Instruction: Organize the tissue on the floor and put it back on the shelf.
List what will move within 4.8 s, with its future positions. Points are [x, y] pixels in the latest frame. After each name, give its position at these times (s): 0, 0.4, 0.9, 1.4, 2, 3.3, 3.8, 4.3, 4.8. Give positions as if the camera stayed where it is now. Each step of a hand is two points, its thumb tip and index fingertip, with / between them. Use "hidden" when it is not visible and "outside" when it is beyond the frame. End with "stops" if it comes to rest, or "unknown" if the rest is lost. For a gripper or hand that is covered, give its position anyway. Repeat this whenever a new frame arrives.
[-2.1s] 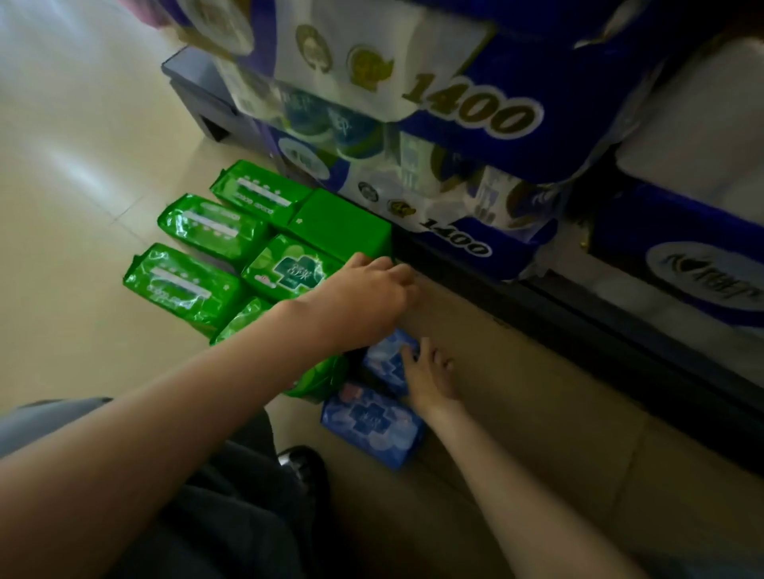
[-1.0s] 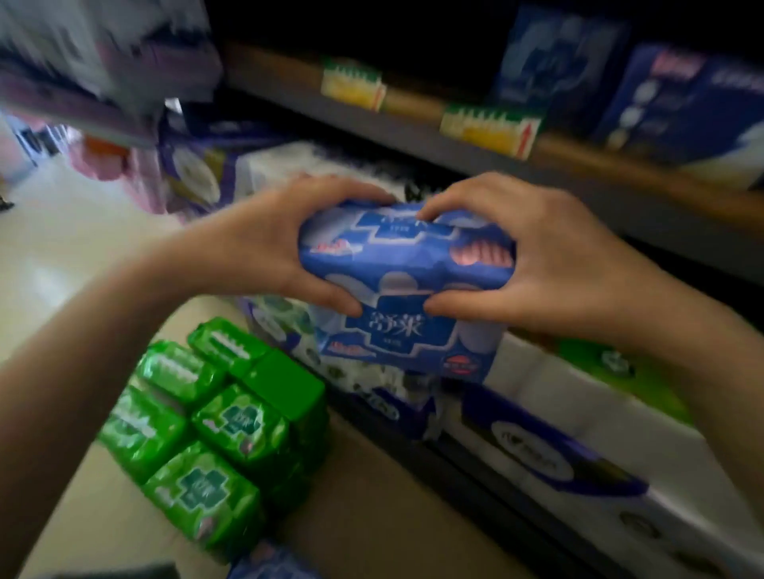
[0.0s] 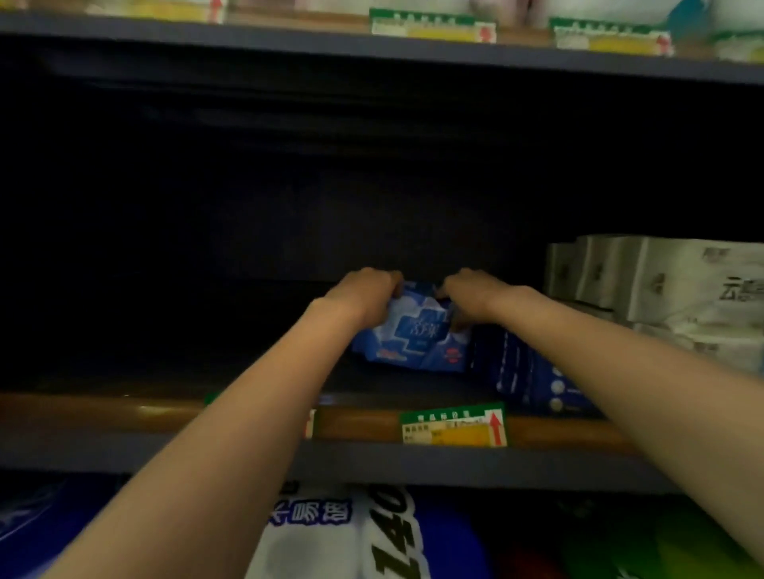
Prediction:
blue tissue pack: [415, 328] [414, 330] [440, 357] [440, 357] [440, 357] [440, 357] [440, 357] hidden hidden
blue tissue pack: hidden hidden hidden hidden outside [482, 236] [458, 222] [423, 355] [425, 360]
left hand: [381, 300]/[399, 284] [376, 314]/[392, 300] [305, 452]/[326, 406] outside outside [423, 232]/[353, 146] [389, 332]/[356, 282] [248, 442]/[245, 407] outside
right hand: [455, 334]/[437, 302] [452, 327]/[435, 297] [491, 385]/[469, 347] outside outside [530, 285]/[528, 143] [452, 282]/[490, 158] [448, 328]/[444, 287] outside

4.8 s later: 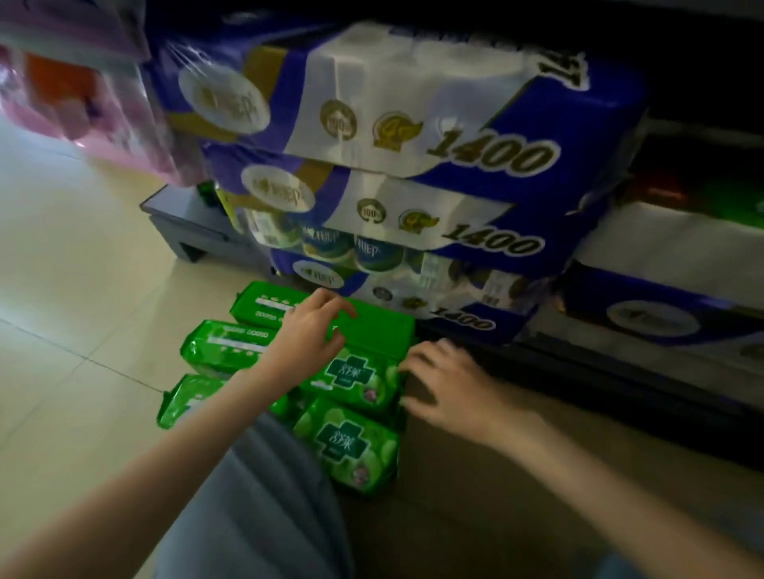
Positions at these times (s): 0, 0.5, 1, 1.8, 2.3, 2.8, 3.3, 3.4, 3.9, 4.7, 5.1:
green square tissue pack: [346, 444] [336, 434] outside outside outside outside outside outside outside stops
green square tissue pack: [352, 376] [352, 376] [352, 376] [352, 376] [352, 376] [352, 376] [352, 376] [352, 376] [352, 376] [337, 382] [484, 342]
left hand: [342, 333]/[352, 316] [325, 375]/[347, 354] outside outside outside outside outside outside [404, 57]/[432, 36] [345, 334]/[366, 313] [372, 342]/[393, 289]
right hand: [395, 392]/[393, 362] [350, 474]/[349, 395] outside outside outside outside outside outside outside [359, 413]/[345, 358] [467, 335]/[447, 302]

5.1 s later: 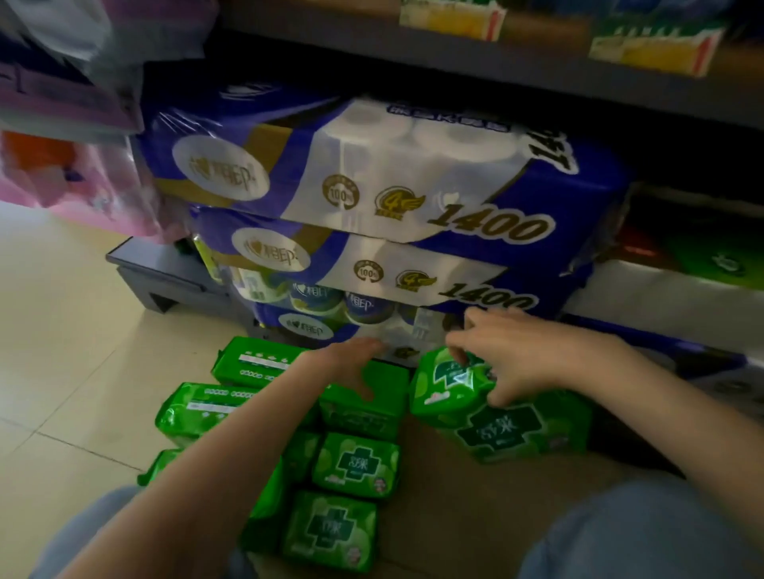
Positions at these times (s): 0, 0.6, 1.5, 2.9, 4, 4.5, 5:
green square tissue pack: [495, 406] [604, 95] outside hidden hidden hidden hidden
green square tissue pack: [368, 396] [342, 349] outside outside stops
green square tissue pack: [356, 466] [356, 466] [356, 466] [356, 466] [416, 469] [489, 416] hidden
green square tissue pack: [331, 530] hidden hidden hidden [346, 531] [406, 486] hidden
left hand: [370, 399]/[387, 341] [338, 299]/[374, 262] outside [365, 34]/outside [334, 542]/[365, 490] [394, 471]/[436, 425] outside
right hand: [478, 399]/[454, 365] [569, 118]/[554, 22] outside outside [438, 501]/[433, 449] [471, 409]/[480, 378] unknown

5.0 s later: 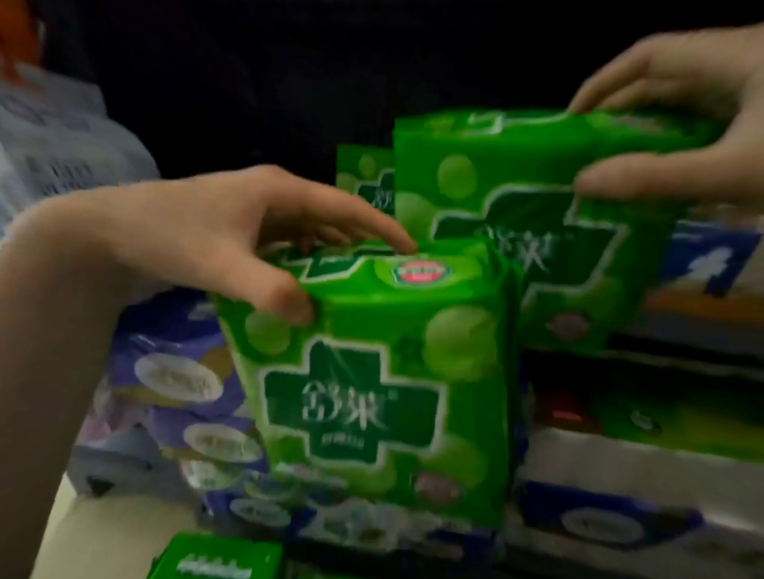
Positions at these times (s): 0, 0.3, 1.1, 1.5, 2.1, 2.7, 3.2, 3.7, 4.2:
green square tissue pack: [537, 227] [450, 42] [447, 97] [459, 87] [478, 73] [478, 73] [478, 73] [478, 73] [477, 93]
green square tissue pack: [376, 382] [319, 89] [349, 17] [415, 50] [397, 70] [397, 68] [411, 79] [399, 83] [403, 82]
left hand: [329, 343]/[453, 266] [305, 125]/[360, 45] [341, 43]/outside [407, 69]/[421, 11] [352, 167]/[385, 89] [399, 187]/[407, 137] [401, 187]/[409, 136] [410, 180]/[411, 138] [425, 139]/[407, 115]
right hand: [544, 183]/[534, 120] [460, 54]/[480, 5] [466, 162]/[447, 113] [412, 121]/[458, 50] [402, 117]/[475, 70] [427, 119]/[400, 69] [438, 117]/[428, 98] [423, 132]/[435, 82] [455, 151]/[456, 127]

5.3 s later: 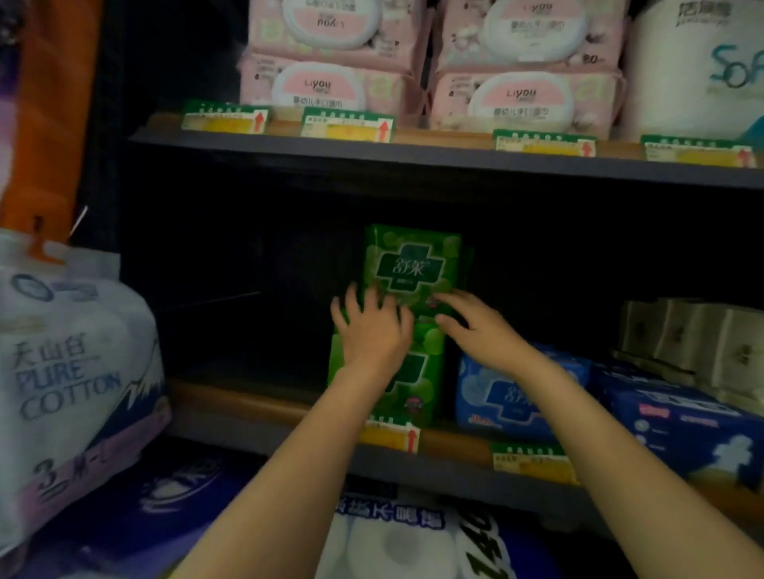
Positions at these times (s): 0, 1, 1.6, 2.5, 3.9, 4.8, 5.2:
green square tissue pack: hidden outside outside [363, 421] [415, 268] hidden hidden
left hand: [400, 303]/[389, 299] outside outside [340, 354]/[317, 288] [387, 368]/[379, 295] outside outside
right hand: [434, 314]/[427, 290] outside outside [430, 548]/[376, 387] [461, 372]/[425, 319] outside outside

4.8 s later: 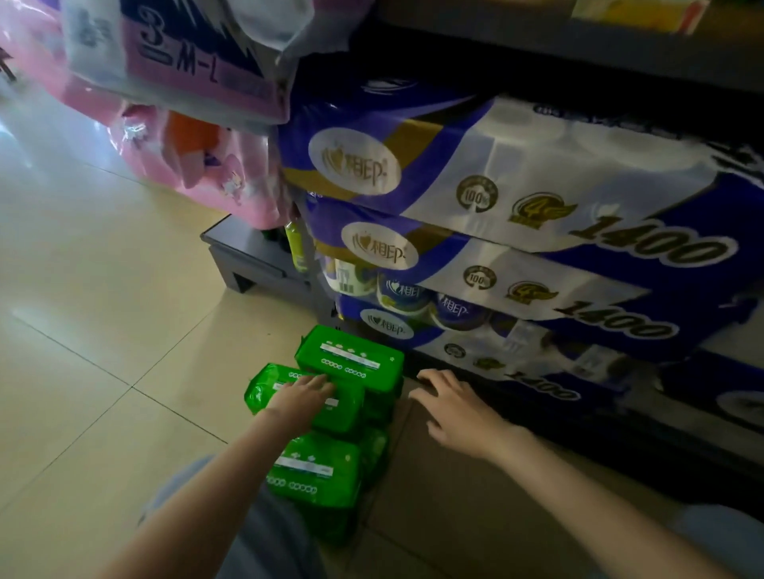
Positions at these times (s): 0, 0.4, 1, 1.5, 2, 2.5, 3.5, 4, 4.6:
long green tissue pack: [350, 361] [350, 361] [425, 396] [589, 333] hidden outside hidden hidden hidden
long green tissue pack: [304, 400] [303, 398] [309, 396] [388, 371] outside outside outside outside outside
left hand: [313, 422]/[336, 375] [316, 423]/[345, 367] [326, 417]/[350, 371] [402, 353]/[418, 305] outside outside outside outside unknown
right hand: [425, 416]/[406, 387] [398, 406]/[389, 360] [419, 385]/[436, 366] [544, 286]/[542, 253] unknown

